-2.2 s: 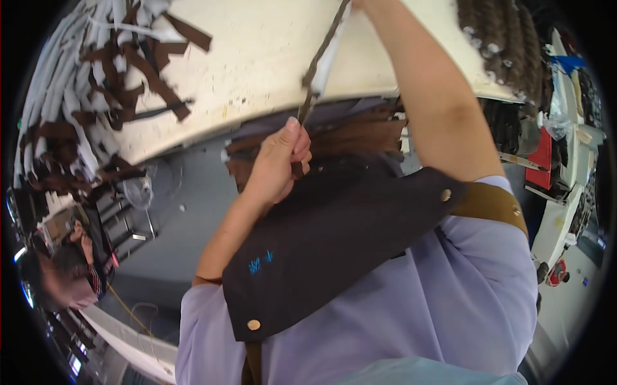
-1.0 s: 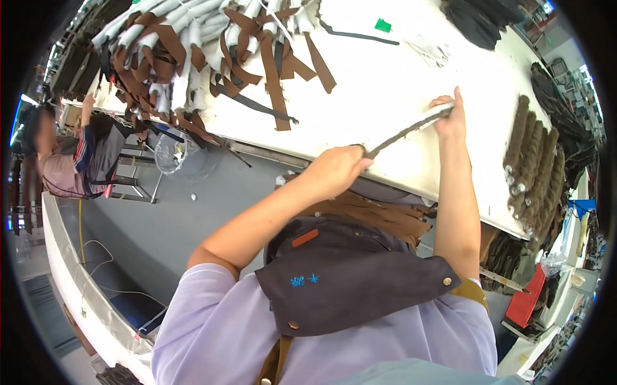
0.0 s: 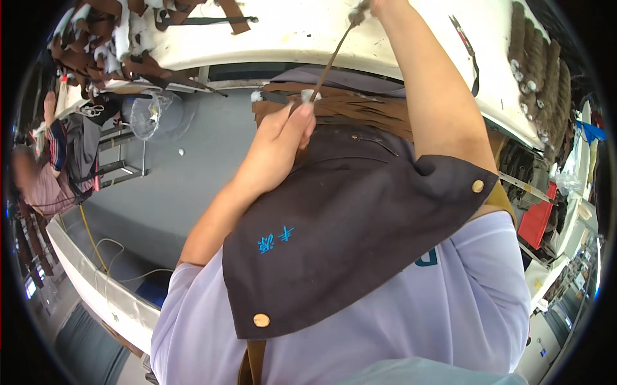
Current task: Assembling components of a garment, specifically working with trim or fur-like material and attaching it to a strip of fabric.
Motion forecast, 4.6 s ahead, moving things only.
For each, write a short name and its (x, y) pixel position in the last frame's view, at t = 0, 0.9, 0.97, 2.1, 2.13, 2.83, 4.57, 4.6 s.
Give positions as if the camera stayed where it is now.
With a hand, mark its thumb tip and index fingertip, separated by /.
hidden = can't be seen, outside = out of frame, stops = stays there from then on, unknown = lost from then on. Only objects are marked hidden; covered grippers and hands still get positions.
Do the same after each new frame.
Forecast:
brown fur tube with white backing: (361, 12) (403, 22) (395, 63) (392, 69) (399, 77) (398, 64) (443, 49) (442, 49)
brown fabric strip: (328, 67) (284, 23) (283, 2) hidden hidden outside outside outside
left hand: (305, 105)/(299, 134) (337, 36)/(334, 21) (344, 24)/(343, 15) outside outside outside outside outside
right hand: outside (489, 15)/outside (501, 34)/(427, 5) (417, 163)/(410, 166) (416, 167)/(409, 170) (415, 140)/(426, 136) (440, 67)/(451, 53) (440, 68)/(451, 53)

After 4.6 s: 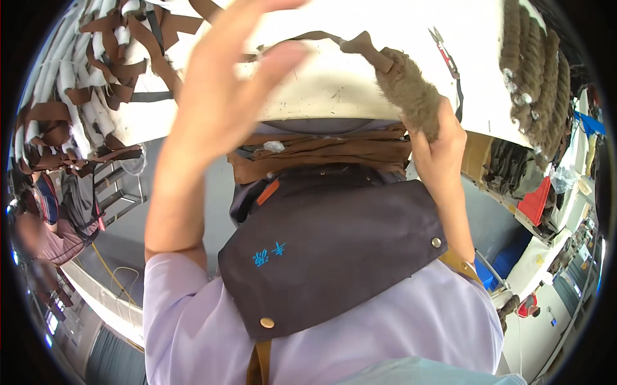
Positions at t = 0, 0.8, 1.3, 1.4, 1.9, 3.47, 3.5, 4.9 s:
brown fur tube with white backing: (411, 92) (402, 89) (402, 100) (401, 110) (402, 85) (353, 70) (350, 69) (362, 117)
brown fabric strip: (310, 36) (279, 60) (276, 77) (276, 80) (274, 83) (324, 122) (323, 122) (314, 126)
red-handled thread snips: (443, 52) (443, 52) (443, 52) (443, 52) (443, 52) (372, 127) (373, 125) (408, 83)
left hand: (291, 36)/(289, 1) (384, 100)/(354, 83) (372, 80)/(382, 101) (368, 73)/(384, 93) (377, 79)/(371, 85) (319, 87)/(352, 90) (318, 87)/(350, 89) (319, 101)/(347, 107)
right hand: (407, 118)/(422, 96) (383, 107)/(399, 77) (408, 96)/(378, 94) (419, 99)/(371, 111) (383, 92)/(382, 74) (402, 97)/(362, 167) (401, 96)/(363, 165) (348, 130)/(371, 96)

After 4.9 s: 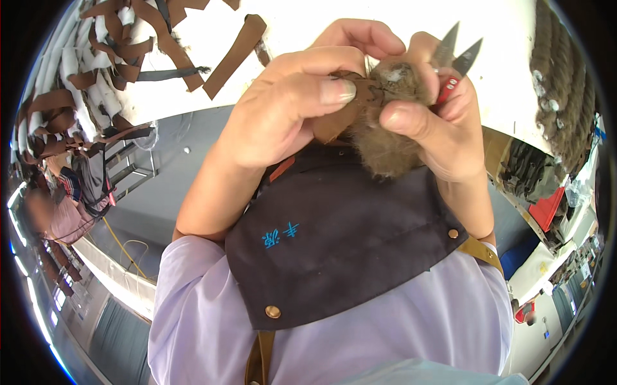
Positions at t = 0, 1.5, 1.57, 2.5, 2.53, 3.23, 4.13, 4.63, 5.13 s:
brown fur tube with white backing: (393, 111) (382, 59) (383, 60) (371, 76) (371, 76) (380, 72) (316, 53) (339, 48) (442, 36)
brown fabric strip: (337, 116) (349, 112) (350, 112) (329, 120) (329, 119) (339, 119) (210, 72) (248, 43) (265, 20)
red-handled thread snips: (449, 79) (406, 124) (406, 124) (386, 129) (386, 129) (388, 115) hidden hidden hidden
left hand: (346, 89)/(376, 97) (357, 53)/(372, 90) (359, 58)/(372, 92) (332, 65)/(329, 120) (332, 65)/(317, 128) (356, 66)/(395, 87) outside outside outside
right hand: (376, 124)/(404, 87) (440, 80)/(397, 158) (438, 79)/(399, 157) (408, 99)/(380, 166) (408, 100)/(379, 167) (405, 92)/(380, 152) (414, 145)/(433, 136) (402, 100)/(427, 102) (475, 93)/(471, 70)

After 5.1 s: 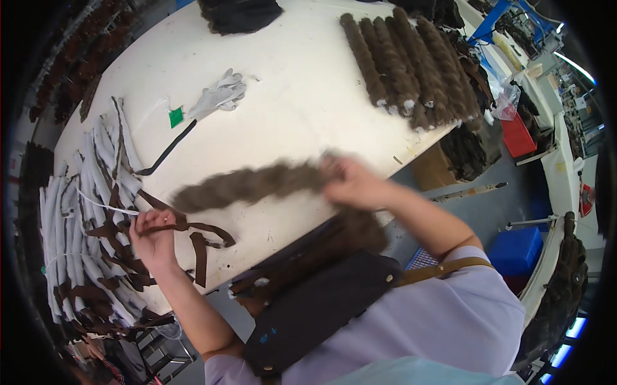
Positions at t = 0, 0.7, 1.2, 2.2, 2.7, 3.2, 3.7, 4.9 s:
brown fur tube with white backing: (284, 180) (425, 72) hidden hidden hidden hidden hidden hidden
brown fabric strip: (204, 231) (207, 247) (250, 242) (285, 266) hidden hidden hidden hidden
red-handled thread snips: hidden (428, 108) (347, 137) (325, 155) (325, 155) (325, 155) (325, 155) (280, 253)
white-backed fur tube with black strip: (127, 135) (127, 135) (127, 135) (127, 135) (129, 128) (239, 257) (242, 219) (244, 219)
left hand: (135, 218)/(140, 230) (144, 257)/(158, 269) (245, 251)/(250, 230) (246, 314)/(237, 299) (143, 150)/(130, 156) (178, 301)/(183, 286) (222, 246)/(241, 236) (165, 221)/(170, 194)
right hand: (326, 192)/(318, 179) (423, 108)/(431, 107) (344, 145)/(349, 131) (371, 213)/(376, 206) (323, 210)/(325, 209) (279, 192)/(254, 169) (242, 241)/(243, 241) (290, 250)/(286, 255)

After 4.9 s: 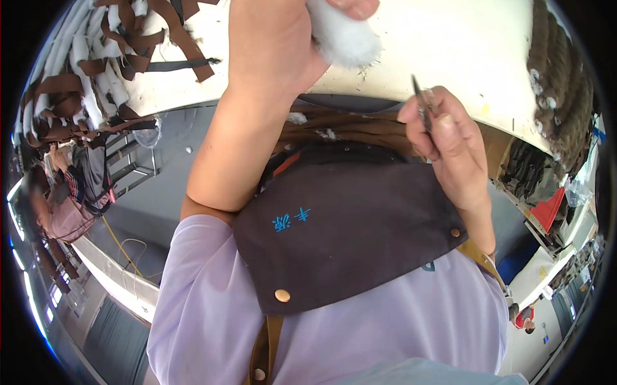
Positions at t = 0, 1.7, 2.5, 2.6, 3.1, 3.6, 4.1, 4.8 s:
white-backed fur tube with black strip: (342, 34) (292, 5) (321, 34) (320, 44) (287, 27) outside outside (374, 19)
left hand: outside outside/(340, 35) outside outside outside/(327, 48) outside outside (291, 142)/(286, 164)
right hand: (438, 115)/(409, 113) (362, 72)/(380, 58) (360, 70)/(377, 71) (352, 78)/(371, 78) (346, 77)/(361, 77) (462, 41)/(476, 27) (510, 33)/(497, 23) outside

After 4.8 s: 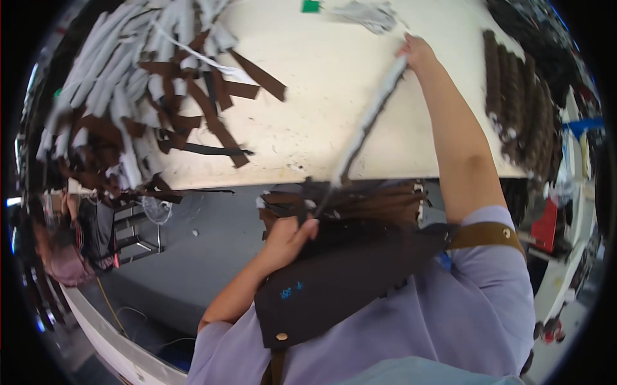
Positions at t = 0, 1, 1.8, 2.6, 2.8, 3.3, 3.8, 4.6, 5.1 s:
white-backed fur tube with black strip: (370, 117) (376, 112) (378, 136) (359, 160) (351, 173) (361, 146) (370, 141) (335, 183) (337, 203)
left hand: (315, 219)/(309, 238) (288, 239)/(305, 231) (350, 202)/(336, 225) (308, 271)/(305, 287) (288, 297)/(283, 311) (331, 211)/(323, 186) (358, 176)/(358, 197) (277, 299)/(274, 316) (272, 269)/(247, 253)
right hand: (405, 31)/(402, 39) (418, 28)/(414, 41) (410, 52)/(411, 61) (407, 45)/(401, 50) (410, 50)/(404, 54) (386, 65)/(398, 74) (368, 81)/(380, 97) (367, 73)/(368, 86) (404, 108)/(389, 112)

